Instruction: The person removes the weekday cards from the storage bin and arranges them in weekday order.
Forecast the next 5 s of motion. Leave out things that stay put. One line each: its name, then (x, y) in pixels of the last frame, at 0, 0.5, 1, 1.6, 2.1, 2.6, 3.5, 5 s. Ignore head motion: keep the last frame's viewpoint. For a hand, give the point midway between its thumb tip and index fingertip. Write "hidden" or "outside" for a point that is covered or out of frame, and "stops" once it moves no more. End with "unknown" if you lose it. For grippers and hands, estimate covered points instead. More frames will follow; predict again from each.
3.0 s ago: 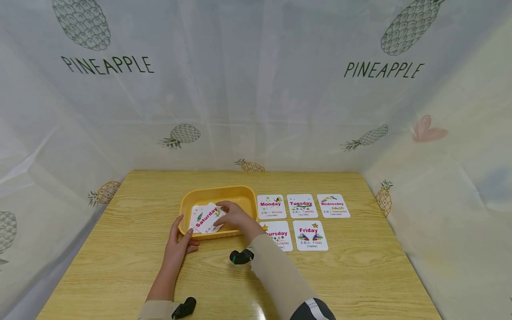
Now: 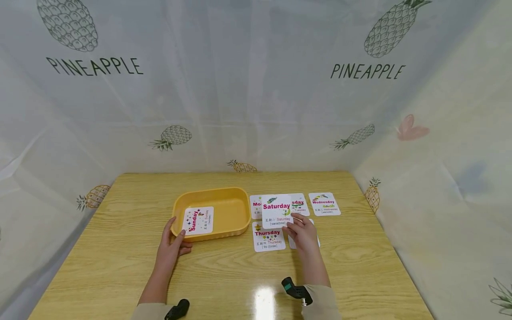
Saturday flashcard: (277, 211) (298, 212) (311, 218) (324, 228) (334, 233) stops
right hand: (291, 220) (314, 223) (331, 225) (343, 235) (349, 240) stops

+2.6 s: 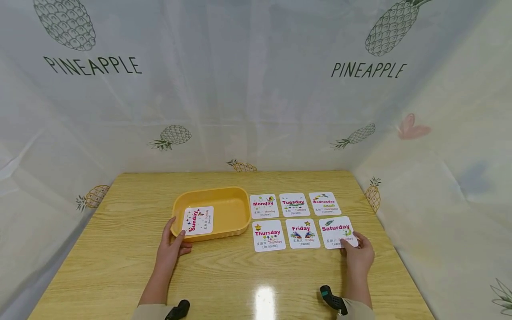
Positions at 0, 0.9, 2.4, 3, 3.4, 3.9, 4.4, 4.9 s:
right hand: (353, 240) (351, 241) (351, 240) (339, 229) (303, 228) (265, 233) (237, 229) (219, 222)

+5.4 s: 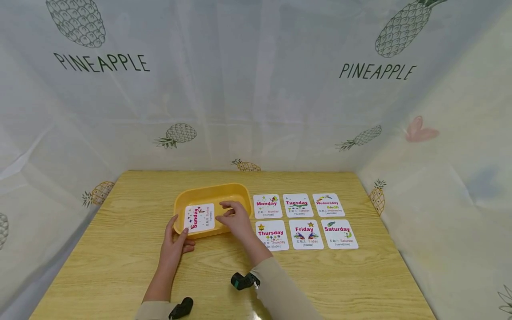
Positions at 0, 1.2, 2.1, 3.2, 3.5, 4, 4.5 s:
Sunday flashcard: (199, 218) (200, 218) (200, 221) (202, 220) (203, 220) (207, 218) (210, 212)
right hand: (216, 213) (204, 215) (206, 221) (210, 220) (211, 218) (214, 212) (221, 203)

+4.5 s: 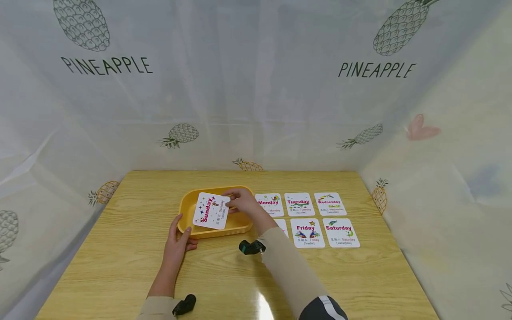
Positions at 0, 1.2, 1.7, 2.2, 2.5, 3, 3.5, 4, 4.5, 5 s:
Sunday flashcard: (211, 211) (255, 218) (272, 234) (278, 250) (280, 258) (279, 268) stops
right hand: (223, 202) (270, 222) (288, 242) (293, 260) (294, 269) (294, 279) (291, 280) stops

